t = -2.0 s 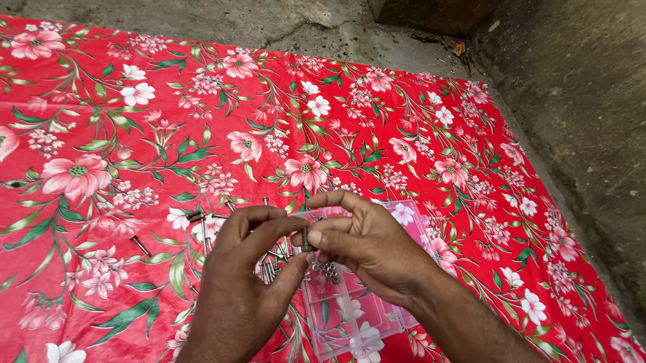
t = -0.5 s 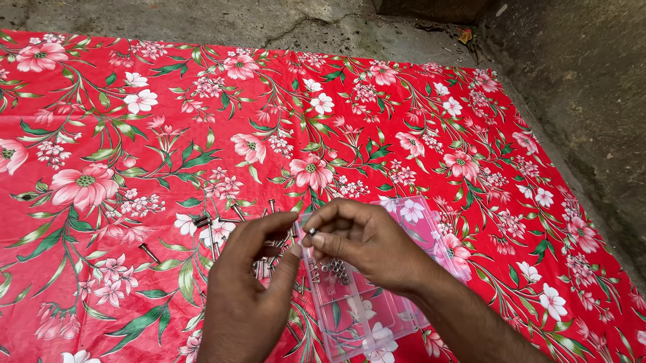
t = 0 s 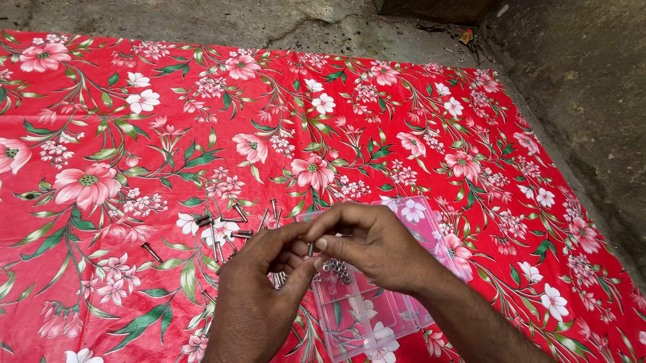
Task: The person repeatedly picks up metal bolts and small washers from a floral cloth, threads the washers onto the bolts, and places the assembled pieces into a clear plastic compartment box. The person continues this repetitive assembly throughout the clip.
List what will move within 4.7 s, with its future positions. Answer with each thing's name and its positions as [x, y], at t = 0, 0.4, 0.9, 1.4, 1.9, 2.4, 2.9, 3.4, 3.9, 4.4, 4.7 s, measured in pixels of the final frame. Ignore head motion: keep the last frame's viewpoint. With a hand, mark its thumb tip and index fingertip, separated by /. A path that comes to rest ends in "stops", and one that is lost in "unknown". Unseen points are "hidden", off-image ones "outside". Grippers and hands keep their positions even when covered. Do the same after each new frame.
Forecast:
short dark metal bolt: [310, 249] [311, 250] [310, 249] [312, 243] [311, 249] [309, 241] [340, 211] [327, 219] stops
left hand: [319, 260]/[312, 223] [321, 268]/[306, 232] [315, 267]/[307, 230] [309, 263]/[302, 230] [309, 262]/[308, 235] [301, 258]/[296, 233] [295, 252]/[293, 237] [293, 253]/[292, 237] [296, 255]/[297, 239] stops
right hand: [322, 243]/[312, 239] [324, 240]/[310, 218] [323, 244]/[311, 247] [320, 251]/[312, 246] [317, 254]/[316, 241] [318, 248]/[314, 236] [345, 215]/[340, 209] [333, 225]/[331, 216] [325, 227]/[323, 220] [319, 228]/[330, 193] [322, 227]/[330, 190]

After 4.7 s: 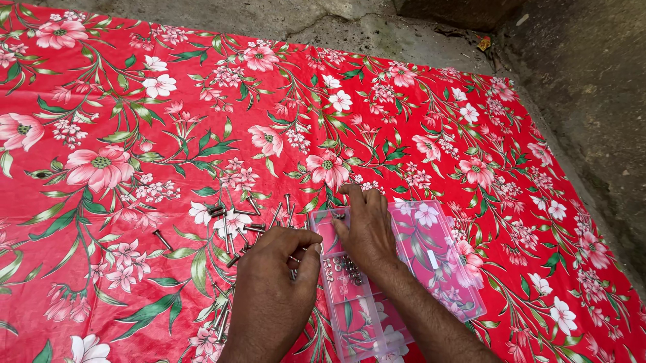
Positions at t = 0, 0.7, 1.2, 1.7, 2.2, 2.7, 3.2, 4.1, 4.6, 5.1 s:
short dark metal bolt: hidden hidden hidden hidden hidden hidden hidden hidden [313, 260] [332, 242]
left hand: [316, 249]/[315, 237] [287, 246]/[282, 240] [273, 249]/[272, 251] [272, 255]/[270, 252] [227, 282]/[232, 263] [265, 288]/[274, 266] [274, 305]/[271, 294] [279, 291]/[280, 283] [303, 250]/[298, 242] [322, 243]/[321, 229]
right hand: [334, 224]/[345, 188] [344, 230]/[352, 185] [331, 273]/[320, 238] [326, 256]/[318, 236] [329, 270]/[316, 251] [328, 274]/[314, 257] [323, 282]/[310, 267] [321, 281]/[310, 267] [323, 259]/[316, 266] [346, 243]/[332, 250]

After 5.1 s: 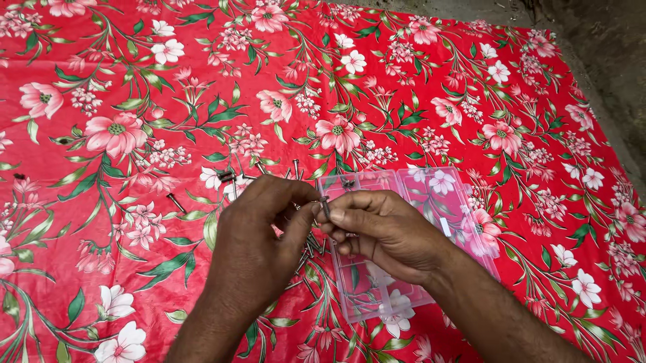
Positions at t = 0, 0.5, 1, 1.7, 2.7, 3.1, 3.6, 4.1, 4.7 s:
short dark metal bolt: [325, 209] [335, 203] [333, 203] [335, 207] [340, 199] [338, 205] [334, 201] [329, 198] [335, 205]
left hand: [312, 209]/[312, 196] [333, 225]/[327, 183] [333, 223]/[327, 188] [334, 226]/[327, 191] [341, 222]/[332, 194] [336, 218]/[331, 196] [327, 213]/[330, 189] [328, 213]/[329, 189] [329, 224]/[322, 198]
right hand: [340, 210]/[326, 216] [348, 204]/[342, 208] [347, 202]/[335, 206] [350, 202]/[332, 206] [339, 213]/[335, 197] [338, 216]/[344, 206] [340, 213]/[330, 204] [340, 213]/[330, 198] [344, 206]/[338, 198]

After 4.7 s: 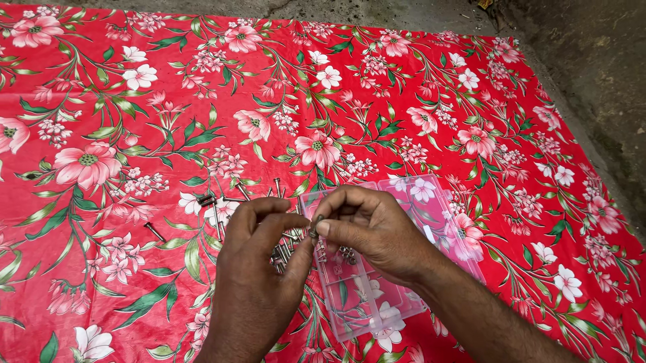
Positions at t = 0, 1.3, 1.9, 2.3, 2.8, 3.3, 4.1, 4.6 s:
short dark metal bolt: [315, 226] [314, 224] [312, 233] [314, 232] [316, 221] [339, 202] [334, 205] [331, 206]
left hand: [310, 245]/[301, 220] [295, 247]/[307, 216] [307, 243]/[299, 223] [315, 255]/[314, 221] [312, 251]/[303, 219] [297, 243]/[294, 226] [290, 239]/[288, 224] [292, 238]/[288, 224]
right hand: [324, 226]/[318, 218] [317, 234]/[317, 221] [320, 237]/[312, 223] [316, 240]/[317, 233] [328, 221]/[318, 215] [347, 204]/[345, 198] [325, 216]/[325, 205] [322, 211]/[330, 179]

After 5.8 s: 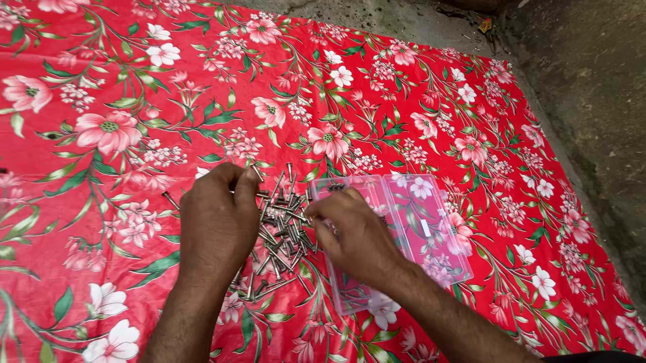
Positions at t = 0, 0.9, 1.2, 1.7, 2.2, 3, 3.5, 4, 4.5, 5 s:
pile of steel bolts: [280, 232] [280, 232] [272, 210] [279, 211] [267, 256] [260, 231] [249, 222] [257, 238] [311, 216] [311, 216]
left hand: [247, 177]/[247, 189] [230, 181]/[238, 174] [186, 166]/[194, 155] [150, 179]/[154, 174] [207, 183]/[209, 176] [226, 185]/[230, 181] [236, 188]/[243, 191] [239, 188]/[242, 185] [245, 190]/[249, 190] [297, 198]/[298, 191]
right hand: [317, 224]/[313, 213] [236, 307]/[213, 285] [258, 280]/[243, 268] [158, 222]/[153, 191] [237, 219]/[240, 202] [300, 271]/[293, 259] [277, 252]/[263, 234] [288, 207]/[283, 198] [293, 215]/[292, 208] [331, 196]/[323, 190]

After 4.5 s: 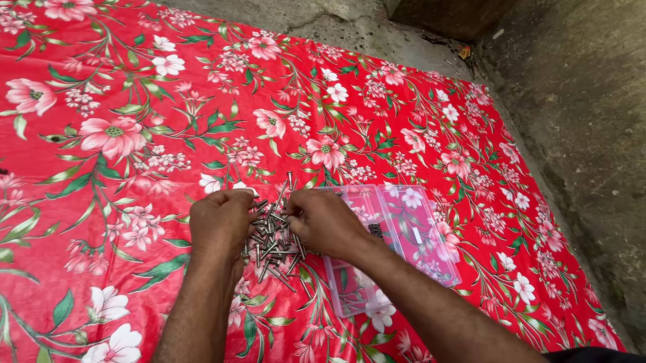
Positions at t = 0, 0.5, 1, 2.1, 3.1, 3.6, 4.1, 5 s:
short dark metal bolt: hidden [322, 208] [346, 181] [338, 187] [340, 202] [343, 194] stops
left hand: [250, 196]/[254, 196] [302, 202]/[303, 196] [324, 201]/[322, 172] [332, 196]/[332, 174] [344, 213]/[337, 180] stops
right hand: [294, 221]/[294, 214] [334, 200]/[327, 195] [357, 182]/[351, 170] [345, 194]/[345, 188] [353, 197]/[335, 202] [354, 191]/[341, 198] [357, 191]/[338, 198] [356, 192]/[337, 196]

